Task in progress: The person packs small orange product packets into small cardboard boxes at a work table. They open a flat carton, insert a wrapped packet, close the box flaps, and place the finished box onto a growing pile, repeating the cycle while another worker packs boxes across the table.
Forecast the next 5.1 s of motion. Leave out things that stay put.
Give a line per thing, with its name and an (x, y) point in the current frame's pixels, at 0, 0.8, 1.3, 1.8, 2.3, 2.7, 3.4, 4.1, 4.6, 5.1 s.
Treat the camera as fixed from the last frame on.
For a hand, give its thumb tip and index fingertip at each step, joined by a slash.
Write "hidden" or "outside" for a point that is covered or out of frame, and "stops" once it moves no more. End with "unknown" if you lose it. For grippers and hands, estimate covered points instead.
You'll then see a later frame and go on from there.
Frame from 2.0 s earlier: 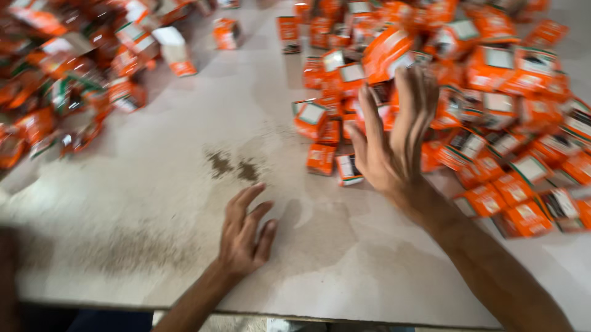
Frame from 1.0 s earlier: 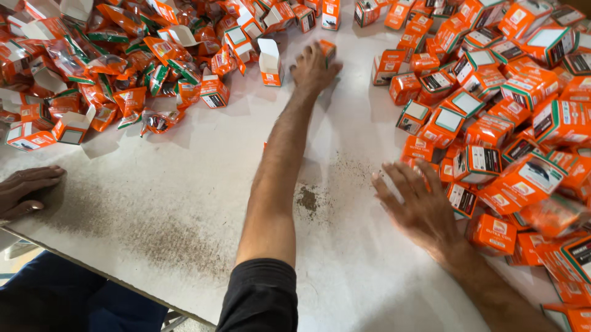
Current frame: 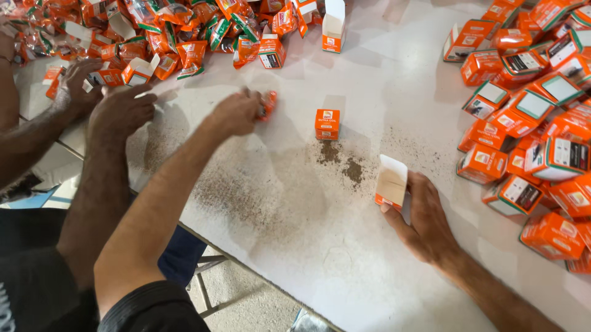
small orange carton: (391, 184) (425, 221) (429, 225) (427, 220) (429, 231) (429, 227) hidden hidden hidden hidden
orange wrapped packet: (266, 106) (455, 259) (453, 241) (444, 235) hidden hidden hidden hidden hidden hidden
closed orange box: (327, 124) (327, 124) (327, 124) (327, 124) (327, 124) (327, 124) (364, 127) hidden hidden hidden
small orange carton: (332, 28) (332, 28) (332, 28) (332, 28) (332, 28) (332, 28) (332, 28) (413, 160) (397, 162) (413, 194)
orange wrapped packet: hidden hidden hidden hidden hidden hidden hidden hidden (263, 13) (370, 174)
small orange carton: (271, 52) (271, 52) (271, 52) (271, 52) (271, 52) (271, 52) (271, 52) (271, 52) (297, 33) (368, 57)
left hand: (256, 117)/(258, 97) (413, 243)/(436, 221) (430, 225)/(422, 194) (417, 215)/(433, 209) (432, 254)/(445, 224) (424, 244)/(428, 233) (372, 141)/(368, 99) (399, 154)/(405, 146) (283, 35)/(282, 16) (352, 179)/(360, 168)
right hand: (384, 206)/(400, 172) (423, 251)/(437, 217) (418, 252)/(442, 220) (440, 249)/(438, 215) (428, 244)/(454, 223) (421, 239)/(451, 219) (423, 222)/(443, 187) (405, 173)/(443, 136) (396, 174)/(415, 144) (412, 223)/(434, 194)

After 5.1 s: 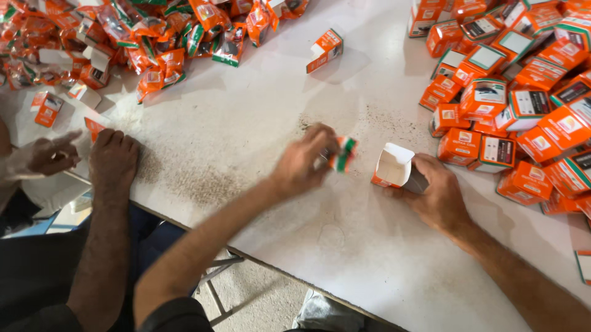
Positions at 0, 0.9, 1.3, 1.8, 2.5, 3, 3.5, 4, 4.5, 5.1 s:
small orange carton: (392, 168) (394, 169) (393, 170) (399, 178) (393, 178) hidden hidden hidden hidden hidden
orange wrapped packet: (343, 154) (392, 173) (390, 175) hidden hidden hidden hidden hidden hidden hidden
small orange carton: (325, 51) (325, 51) (325, 51) (325, 51) (325, 51) (334, 44) (371, 105) (372, 128) (391, 157) (387, 161)
orange wrapped packet: hidden hidden hidden hidden hidden hidden (262, 11) (327, 102) (393, 182) (383, 164)
left hand: (329, 161)/(333, 149) (391, 173)/(386, 152) (384, 176)/(391, 167) (400, 183)/(406, 161) (389, 201)/(389, 191) (342, 59)/(335, 24) (273, 17)/outside (318, 111)/(320, 92) (385, 184)/(396, 163) (386, 162)/(386, 158)
right hand: (386, 190)/(401, 162) (387, 197)/(405, 162) (403, 191)/(400, 169) (397, 194)/(408, 178) (402, 197)/(405, 188) (373, 158)/(378, 122) (364, 118)/(381, 86) (365, 150)/(379, 121) (391, 188)/(401, 158) (383, 191)/(406, 151)

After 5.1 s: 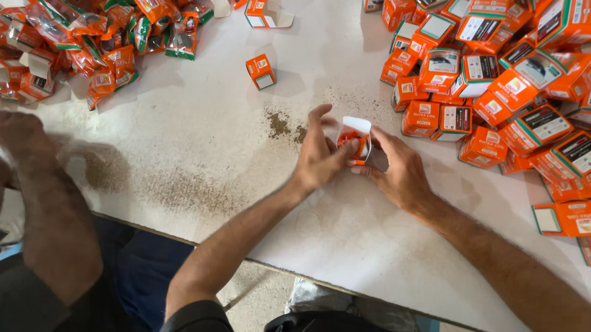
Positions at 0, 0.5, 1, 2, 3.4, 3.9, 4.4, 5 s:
small orange carton: (356, 140) (353, 145) (360, 152) (407, 98) (462, 33) stops
small orange carton: (263, 13) (263, 13) (263, 13) (263, 13) (320, 60) (317, 70) (350, 136) (355, 140)
orange wrapped packet: hidden hidden hidden hidden hidden (294, 36) (327, 142) (361, 150)
left hand: (354, 141)/(354, 137) (343, 148)/(356, 142) (354, 158)/(363, 136) (314, 114)/(305, 87) unknown
right hand: (353, 170)/(371, 128) (361, 171)/(358, 145) (354, 170)/(374, 148) (389, 129)/(403, 112) (309, 79)/(328, 42) (312, 88)/(323, 53) (342, 160)/(345, 132) (350, 169)/(356, 135)

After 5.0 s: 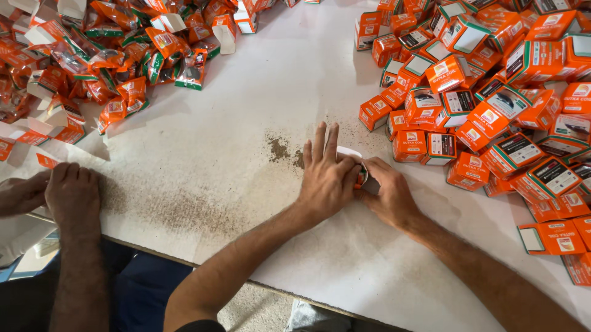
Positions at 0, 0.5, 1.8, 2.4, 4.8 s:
small orange carton: (353, 166) (348, 168) (361, 176) (404, 149) hidden
orange wrapped packet: (359, 175) (347, 171) hidden hidden hidden
orange wrapped packet: (191, 70) (191, 70) (191, 70) (191, 70) (205, 77)
left hand: (354, 171)/(354, 164) (342, 165)/(347, 156) (348, 188)/(347, 181) (404, 187)/(391, 110) (178, 40)/(163, 28)
right hand: (349, 194)/(354, 162) (349, 194)/(358, 157) (351, 193)/(359, 171) (460, 252)/(532, 220) unknown

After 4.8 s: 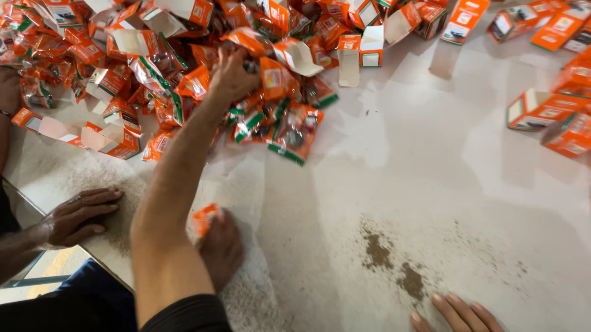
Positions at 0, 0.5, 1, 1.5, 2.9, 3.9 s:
small orange carton: hidden hidden hidden hidden (539, 261) outside
orange wrapped packet: (295, 132) (354, 291) (354, 291) (354, 291) (354, 291) outside
orange wrapped packet: (317, 92) (398, 220) stops
bunch of orange packets: (259, 97) (306, 176) stops
left hand: (268, 71)/(253, 50) (382, 50)/(349, 50) (516, 27)/outside (415, 144)/(390, 114) (380, 290)/(383, 275) outside

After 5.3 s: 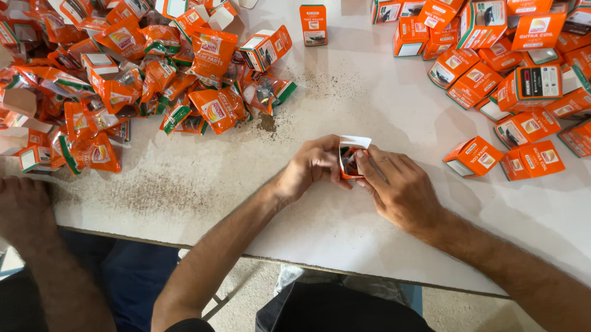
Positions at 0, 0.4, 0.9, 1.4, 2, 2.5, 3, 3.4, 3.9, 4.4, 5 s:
small orange carton: (353, 159) (363, 163) (357, 164) (374, 147) hidden hidden hidden hidden hidden hidden hidden
small orange carton: (313, 25) (313, 25) (313, 25) (313, 25) (375, 126) (366, 141) (366, 137) (363, 141) (357, 140) (361, 148) (357, 144)
orange wrapped packet: (270, 94) (270, 94) (270, 94) (270, 94) (270, 94) (318, 108) (372, 156) (363, 147) (353, 145) hidden hidden
left hand: (344, 160)/(360, 150) (354, 168)/(363, 150) (356, 181)/(355, 165) (344, 169)/(357, 146) (353, 132)/(353, 118) (307, 124)/(321, 102) (370, 168)/(369, 145) (365, 147)/(358, 128) (355, 150)/(368, 131) (361, 156)/(367, 134) (352, 174)/(361, 153)
right hand: (363, 183)/(359, 154) (358, 183)/(369, 158) (357, 181)/(371, 153) (378, 164)/(383, 151) (369, 151)/(388, 105) (365, 165)/(374, 134) (367, 171)/(372, 136) (364, 171)/(380, 132) (372, 167)/(365, 136) (367, 166)/(375, 149) (372, 166)/(369, 154)

